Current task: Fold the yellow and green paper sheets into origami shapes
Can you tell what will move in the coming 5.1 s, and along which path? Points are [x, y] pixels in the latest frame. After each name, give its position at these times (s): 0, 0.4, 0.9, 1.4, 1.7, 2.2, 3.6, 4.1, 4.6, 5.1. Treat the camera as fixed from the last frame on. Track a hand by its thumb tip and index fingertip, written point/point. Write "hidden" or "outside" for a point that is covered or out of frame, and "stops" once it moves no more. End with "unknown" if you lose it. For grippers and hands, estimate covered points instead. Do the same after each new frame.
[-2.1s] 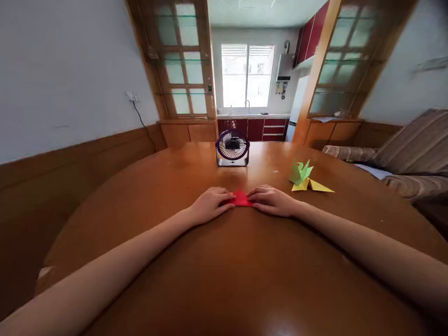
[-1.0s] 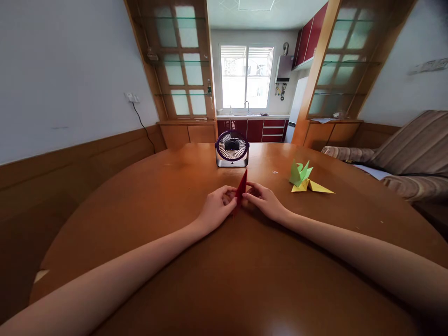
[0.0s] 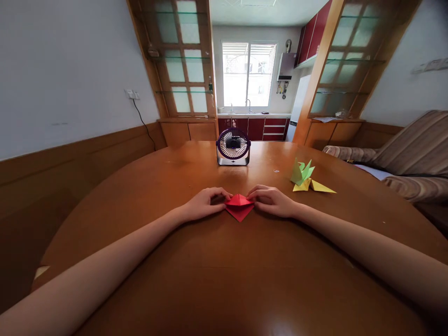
left hand: [228, 207]/[231, 203] [229, 214]/[231, 206] [232, 216]/[232, 207] [234, 210]/[230, 208] [237, 214]/[230, 206] [236, 215]/[242, 208] [244, 212]/[246, 200] [243, 218]/[246, 200] [242, 208]/[246, 200] [236, 199]/[245, 192]
right hand: [255, 204]/[246, 202] [253, 211]/[244, 202] [251, 214]/[243, 205] [250, 215]/[242, 207] [251, 215]/[245, 211] [253, 216]/[242, 218] [251, 230]/[241, 233] [252, 230]/[243, 233] [251, 230]/[242, 234] [251, 201]/[246, 202]

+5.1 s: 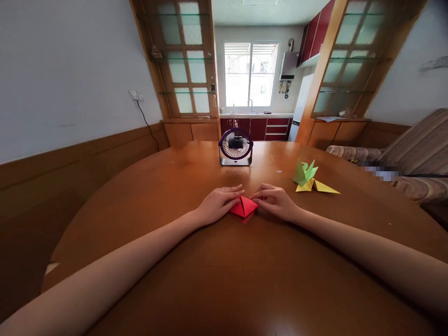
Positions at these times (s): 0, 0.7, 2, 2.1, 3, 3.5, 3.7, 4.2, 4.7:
red origami paper boat: [244, 207] [243, 209] [241, 208] [243, 207] [245, 198] [246, 195] [246, 195] [246, 195] [245, 188]
left hand: [240, 199]/[248, 192] [243, 217]/[243, 197] [238, 216]/[238, 194] [240, 218]/[240, 197] [239, 202]/[243, 200] [239, 198]/[243, 196] [239, 197]/[242, 193] [232, 188]/[232, 188] [226, 182]/[224, 182]
right hand: [255, 201]/[249, 202] [251, 209]/[242, 202] [253, 209]/[247, 202] [253, 210]/[247, 201] [254, 202]/[247, 199] [258, 200]/[249, 196] [258, 199]/[252, 194] [261, 192]/[257, 186] [261, 188]/[261, 187]

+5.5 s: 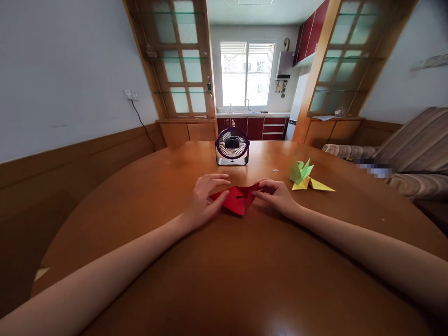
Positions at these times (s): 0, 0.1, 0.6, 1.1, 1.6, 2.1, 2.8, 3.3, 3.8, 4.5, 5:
left hand: [228, 191]/[231, 185] [231, 197]/[235, 195] [229, 201]/[235, 200] [229, 210]/[227, 215] [227, 208]/[233, 211] [226, 207]/[232, 209] [231, 195]/[233, 188] [234, 202]/[231, 195] [229, 199]/[231, 189] [236, 208]/[239, 193] [241, 226]/[244, 198]
right hand: [253, 194]/[253, 192] [253, 195]/[252, 193] [251, 204]/[250, 197] [250, 205]/[248, 199] [249, 206]/[248, 200] [249, 206]/[247, 199] [250, 201]/[250, 195] [253, 197]/[253, 189] [256, 196]/[249, 185] [252, 206]/[240, 205] [250, 211]/[241, 210]

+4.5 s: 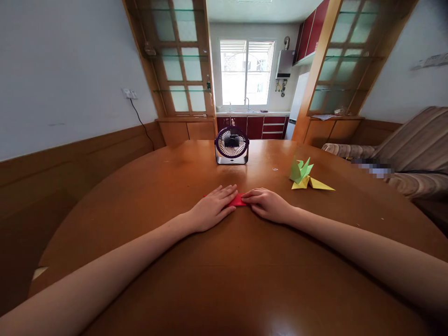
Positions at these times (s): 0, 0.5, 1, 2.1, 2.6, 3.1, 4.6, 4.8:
left hand: [236, 208]/[239, 193] [241, 225]/[244, 198] [240, 230]/[245, 201] [223, 205]/[224, 214] [211, 196]/[212, 206] [206, 186]/[207, 193] [226, 197]/[228, 198] [229, 198]/[231, 198]
right hand: [252, 205]/[240, 204] [250, 210]/[240, 209] [252, 208]/[255, 214] [257, 204]/[261, 214] [258, 204]/[261, 213] [258, 204]/[261, 213] [258, 202]/[249, 198] [256, 204]/[247, 205]

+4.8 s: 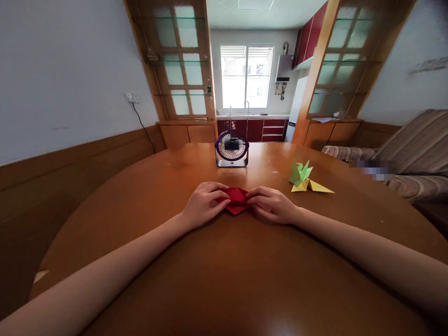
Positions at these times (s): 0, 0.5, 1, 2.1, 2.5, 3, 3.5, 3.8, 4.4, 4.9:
red origami paper boat: [237, 200] [237, 200] [236, 201] [236, 198] [240, 195] [235, 199] [234, 200] [234, 197] [257, 176] [278, 170]
left hand: [229, 200]/[230, 201] [229, 203]/[234, 199] [228, 199]/[228, 196] [233, 212]/[231, 213] [228, 203]/[235, 200] [216, 187]/[220, 182] [223, 193]/[226, 183] [218, 185]/[218, 175] stops
right hand: [255, 206]/[246, 207] [250, 202]/[244, 192] [248, 207]/[239, 194] [249, 208]/[240, 185] [255, 196]/[251, 183] [255, 198]/[250, 197] [254, 201]/[242, 195] [255, 193]/[248, 191] [274, 173]/[272, 172] [291, 171]/[288, 173]

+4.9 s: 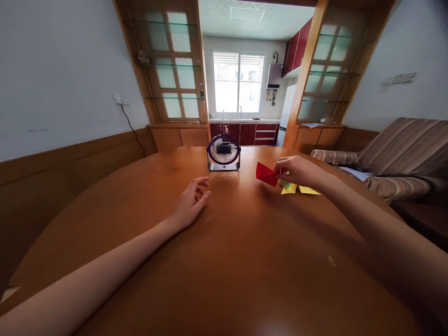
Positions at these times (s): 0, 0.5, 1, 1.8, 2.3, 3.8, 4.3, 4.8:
red origami paper boat: [267, 175] [269, 181] [271, 180] [271, 181] [271, 181] [265, 181] [264, 181] [225, 185]
left hand: [209, 192]/[209, 181] [211, 194]/[212, 182] [211, 195]/[212, 183] [210, 193]/[211, 181] [220, 218]/[223, 217] [224, 225]/[221, 226] [222, 225]/[218, 227] [223, 186]/[215, 179]
right hand: [280, 175]/[277, 178] [280, 184]/[280, 188] [280, 183]/[281, 185] [277, 167]/[280, 170] [240, 220]/[235, 218] [275, 188]/[265, 182] [273, 194]/[267, 185] [243, 204]/[232, 205]

